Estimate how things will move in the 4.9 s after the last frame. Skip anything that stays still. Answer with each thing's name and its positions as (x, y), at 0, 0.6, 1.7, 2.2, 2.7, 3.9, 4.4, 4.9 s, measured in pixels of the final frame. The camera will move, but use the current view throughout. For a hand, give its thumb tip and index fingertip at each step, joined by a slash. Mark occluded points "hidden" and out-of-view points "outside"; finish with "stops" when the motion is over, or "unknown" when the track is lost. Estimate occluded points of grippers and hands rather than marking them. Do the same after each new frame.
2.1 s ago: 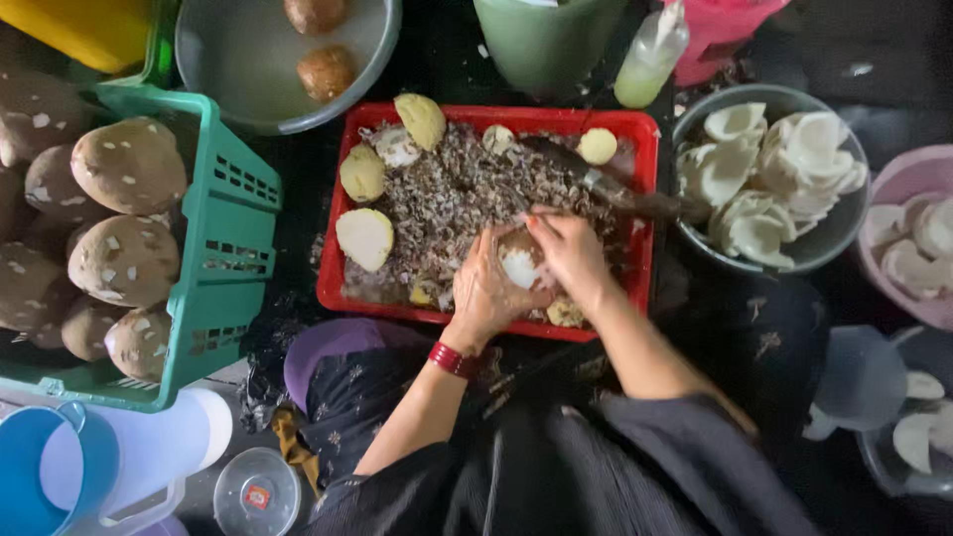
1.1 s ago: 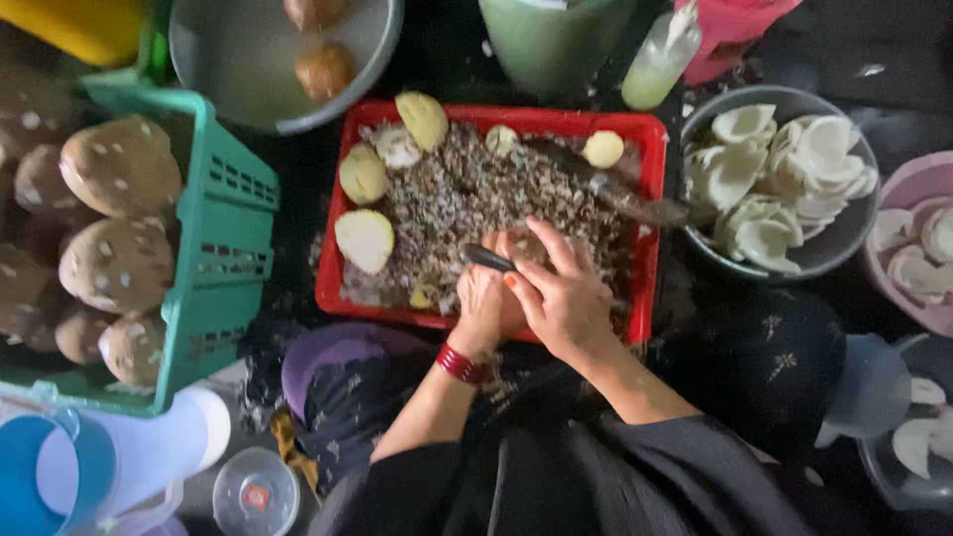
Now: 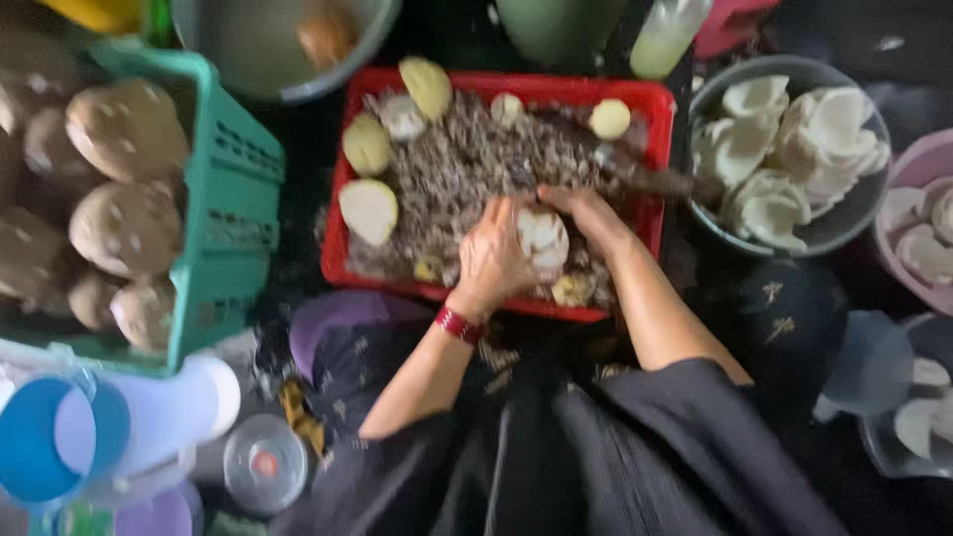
small black peeler: (529, 194) (555, 193) hidden (542, 198) (557, 197) (515, 230) hidden hidden
left hand: (558, 264)/(528, 201) (562, 267)/(513, 194) (556, 268)/(529, 199) (553, 270)/(533, 194) (564, 274)/(546, 209) (549, 240)/(527, 184) (560, 272)/(521, 196) (557, 247)/(512, 193)
right hand: (535, 201)/(522, 219) (565, 185)/(553, 181) (540, 205)/(535, 196) (534, 203)/(522, 217) (562, 187)/(543, 190) (540, 228)/(539, 216) (544, 197)/(543, 195) (537, 212)/(541, 205)

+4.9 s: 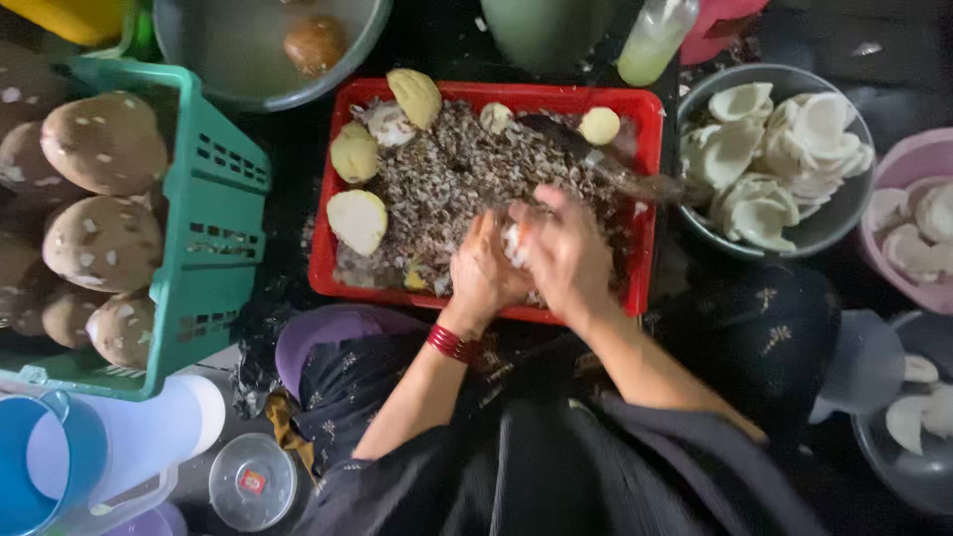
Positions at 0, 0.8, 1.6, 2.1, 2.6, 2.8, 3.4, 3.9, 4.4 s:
small black peeler: hidden (500, 237) (507, 222) (512, 212) (540, 200) (549, 195) (507, 232) (553, 201) (494, 224)
left hand: (547, 251)/(501, 198) (546, 243)/(523, 201) (550, 275)/(515, 201) (555, 266)/(518, 199) (551, 268)/(509, 205) (554, 272)/(515, 204) (543, 246)/(512, 190) (547, 278)/(511, 207) (558, 259)/(531, 206)
right hand: (526, 217)/(530, 210) (543, 221)/(545, 207) (557, 192)/(544, 189) (525, 218)/(523, 200) (530, 213)/(527, 210) (560, 204)/(549, 211) (527, 220)/(525, 215) (542, 205)/(533, 199) (528, 232)/(522, 203)

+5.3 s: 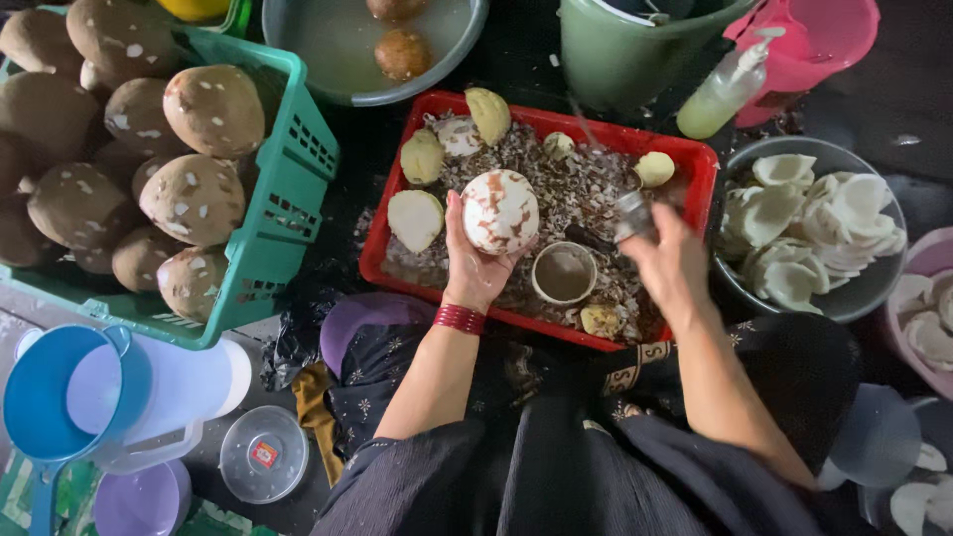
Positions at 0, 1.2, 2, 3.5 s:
partly peeled coconut: (500, 211) (494, 210) (27, 378) (409, 181)
large knife with wooden handle: (622, 194) (544, 243) (121, 343) (469, 255)
left hand: (448, 198)/(499, 184) (441, 180)/(504, 176) outside (347, 190)/(383, 154)
right hand: (610, 239)/(626, 222) (561, 289)/(565, 281) (173, 354)/(174, 316) (476, 305)/(491, 301)

